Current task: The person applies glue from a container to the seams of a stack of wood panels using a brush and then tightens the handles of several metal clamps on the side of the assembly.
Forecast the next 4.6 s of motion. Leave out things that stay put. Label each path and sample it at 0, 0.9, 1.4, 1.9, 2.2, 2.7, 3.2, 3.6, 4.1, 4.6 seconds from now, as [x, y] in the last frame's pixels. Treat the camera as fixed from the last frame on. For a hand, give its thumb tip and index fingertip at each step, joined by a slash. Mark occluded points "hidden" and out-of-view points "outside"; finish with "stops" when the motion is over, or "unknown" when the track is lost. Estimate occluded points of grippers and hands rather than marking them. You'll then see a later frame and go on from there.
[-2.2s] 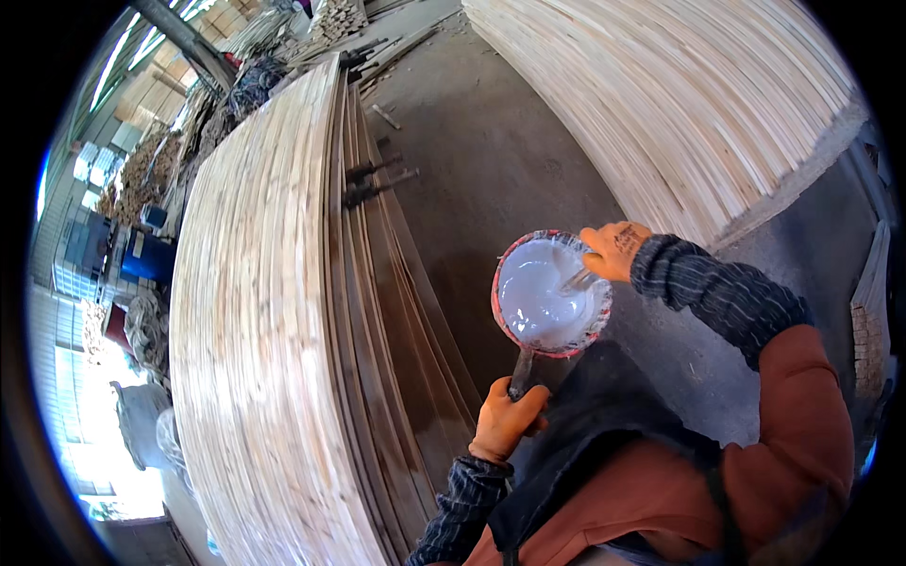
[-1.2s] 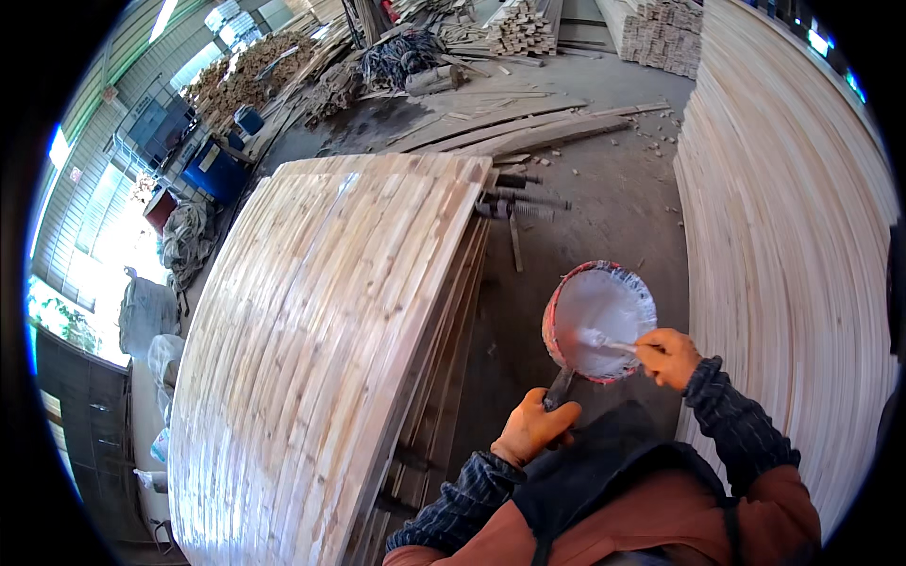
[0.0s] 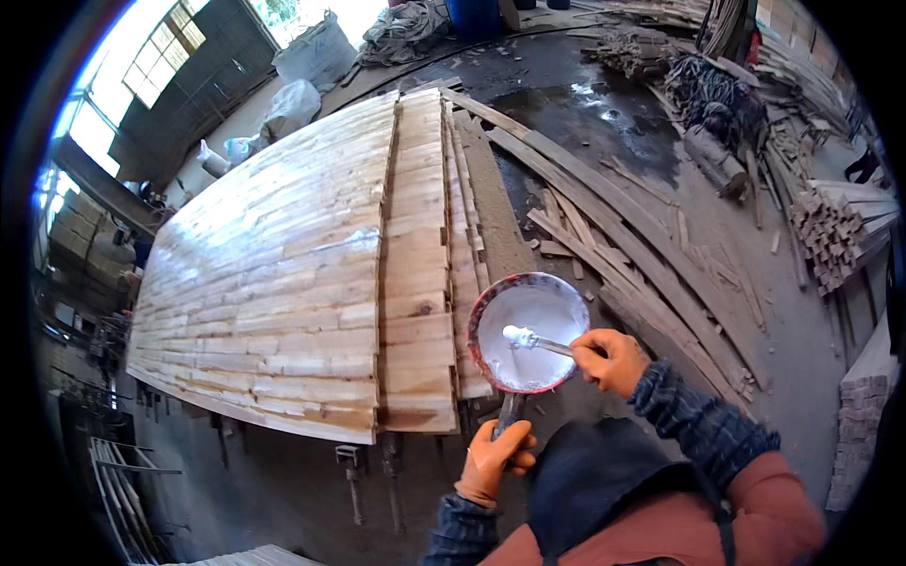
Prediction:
red glue pot with dark handle: [528, 334] [338, 280] [336, 265] stops
glue brush: [539, 342] [360, 284] [343, 249] [347, 134] [356, 118] [359, 113] [369, 97] [373, 104] [367, 106] [376, 126]
left hand: [519, 427]/[524, 430] [384, 314]/[394, 311] [433, 235]/[438, 223] [378, 162]/[382, 160] [382, 183]/[389, 185] [382, 186]/[390, 186] [384, 177]/[389, 178] [399, 140]/[402, 143] [388, 146]/[393, 144] [390, 144]/[393, 140]
right hand: [577, 355]/[575, 357] [375, 270]/[381, 280] [357, 239]/[367, 248] [365, 121]/[366, 134] [372, 103]/[375, 113] [375, 95]/[377, 104] [384, 82]/[385, 91] [386, 88]/[389, 96] [379, 88]/[382, 96] [390, 114]/[388, 116]

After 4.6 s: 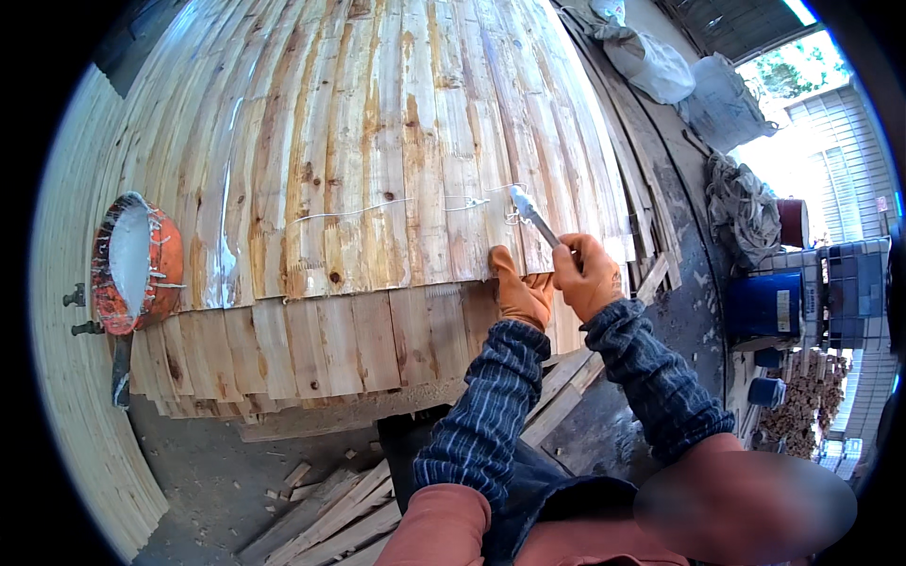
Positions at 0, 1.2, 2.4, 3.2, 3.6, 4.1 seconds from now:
glue brush: [537, 219] [519, 144] [540, 289] [529, 279] [525, 250] [532, 253]
left hand: [494, 247]/[522, 240] [504, 251]/[533, 252] [505, 250]/[530, 257] [506, 256]/[526, 251] [508, 254]/[537, 253] [479, 283]/[478, 266]
right hand: [559, 253]/[562, 243] [521, 177]/[524, 170] [556, 337]/[557, 304] [543, 317]/[543, 281] [544, 295]/[542, 263] [546, 303]/[545, 269]

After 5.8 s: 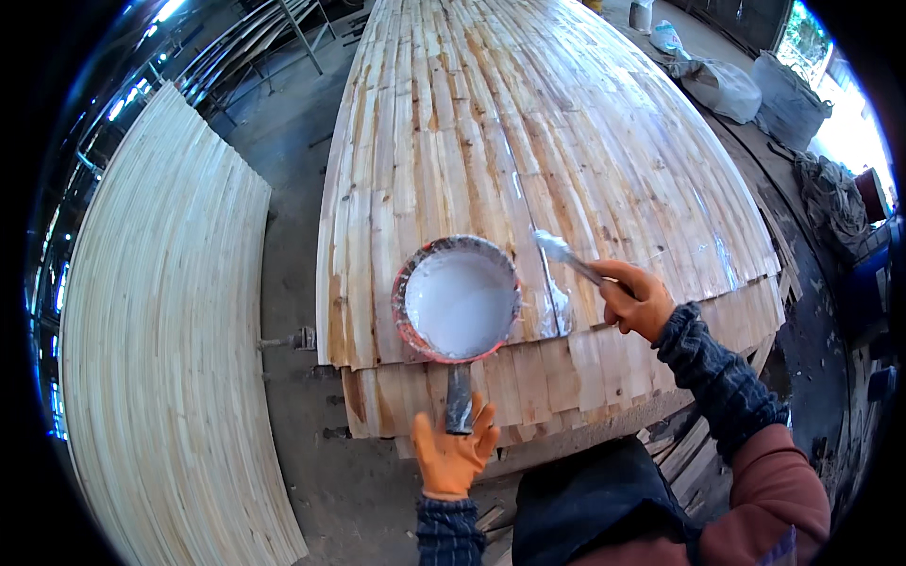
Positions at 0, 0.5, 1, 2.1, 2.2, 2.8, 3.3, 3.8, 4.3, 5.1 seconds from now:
red glue pot with dark handle: [457, 300] [461, 280] [435, 262] stops
glue brush: [575, 262] [469, 309] [466, 267] [476, 264] [473, 261] [488, 186] [506, 104] [488, 100] [496, 105] [533, 183]
left hand: [437, 413]/[464, 393] [498, 365]/[510, 356] [448, 352]/[470, 337] [530, 311]/[527, 306] [530, 314]/[530, 307] [583, 320]/[584, 312] [600, 333]/[589, 322] [606, 343]/[598, 332] [606, 343]/[599, 334] [579, 327]/[584, 325]
right hand: [607, 288]/[596, 274] [495, 299]/[498, 295] [497, 261]/[488, 263] [501, 255]/[490, 258] [501, 251]/[491, 255] [524, 181]/[512, 184] [517, 107]/[516, 103] [498, 105]/[501, 102] [507, 113]/[512, 115] [546, 194]/[545, 191]

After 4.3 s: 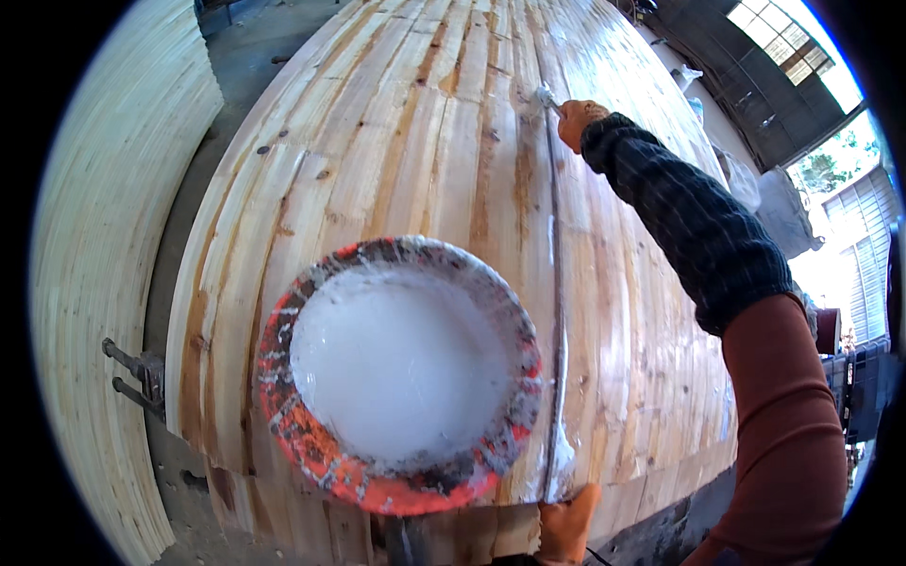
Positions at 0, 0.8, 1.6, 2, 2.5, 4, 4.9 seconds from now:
glue brush: [552, 103] [585, 250] [585, 360] [592, 413] [540, 396] [574, 286] [570, 127]
left hand: [591, 490]/[581, 470] [570, 472]/[567, 457] [573, 472]/[567, 449] [582, 471]/[569, 448] [409, 555]/[458, 520] [509, 471]/[546, 441] [533, 475]/[557, 456]
right hand: [564, 121]/[564, 126] [599, 274]/[591, 263] [600, 395]/[596, 370] [614, 439]/[609, 412] [603, 412]/[581, 375] [584, 307]/[582, 291] [565, 142]/[564, 137]

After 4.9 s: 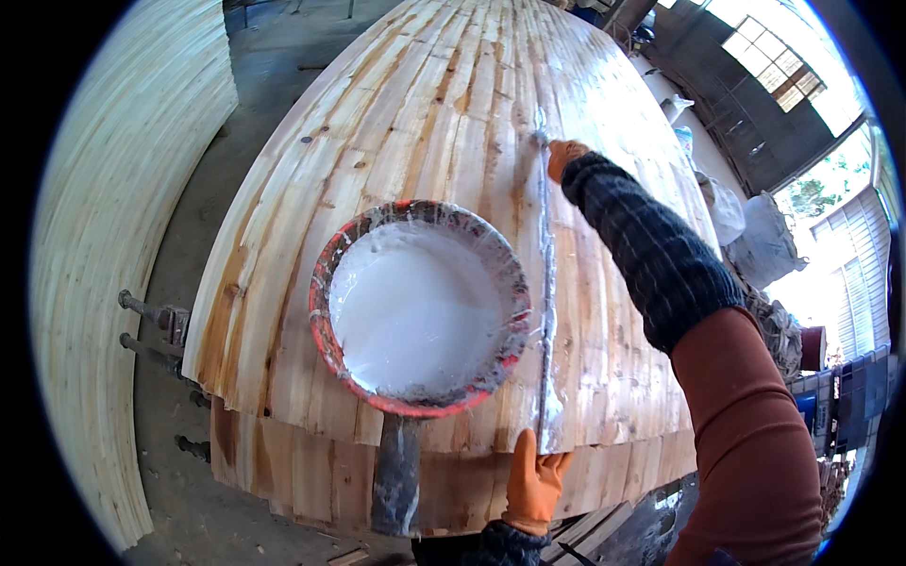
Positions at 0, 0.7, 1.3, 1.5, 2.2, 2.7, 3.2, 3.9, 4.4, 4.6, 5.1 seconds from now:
glue brush: [545, 143] [542, 244] [547, 443] [552, 459] [552, 438] [558, 356] [551, 447] [458, 371] stops
left hand: [519, 433]/[540, 419] [517, 432]/[534, 411] [507, 431]/[536, 399] [497, 435]/[535, 403] [498, 442]/[535, 431] [501, 442]/[538, 414] [498, 445]/[542, 416] [359, 559]/[331, 514] outside unknown
right hand: [540, 156]/[540, 152] [550, 274]/[552, 266] [568, 471]/[560, 448] [578, 475]/[567, 454] [589, 440]/[576, 426] [566, 348]/[574, 343] [582, 417]/[577, 415] [545, 392]/[545, 338] [273, 550]/[271, 525] [154, 451]/[167, 430] [165, 293]/[165, 292]

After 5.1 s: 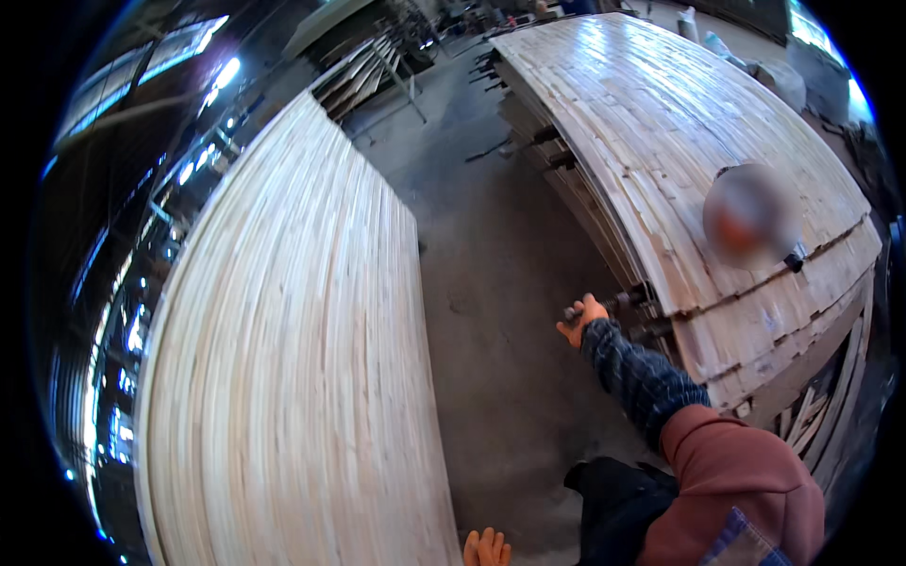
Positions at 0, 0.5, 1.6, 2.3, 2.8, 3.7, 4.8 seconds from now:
left hand: [481, 552]/[482, 538] [419, 393]/[423, 389] [645, 245]/[649, 255] [643, 238]/[646, 253] [640, 237]/[642, 253] [655, 313]/[647, 323] [653, 295]/[644, 311]
right hand: [584, 299]/[585, 297] [593, 294]/[589, 302] [590, 310]/[585, 318] [593, 328]/[586, 334] [588, 329]/[586, 316] [595, 323]/[585, 324] [584, 309]/[580, 307]

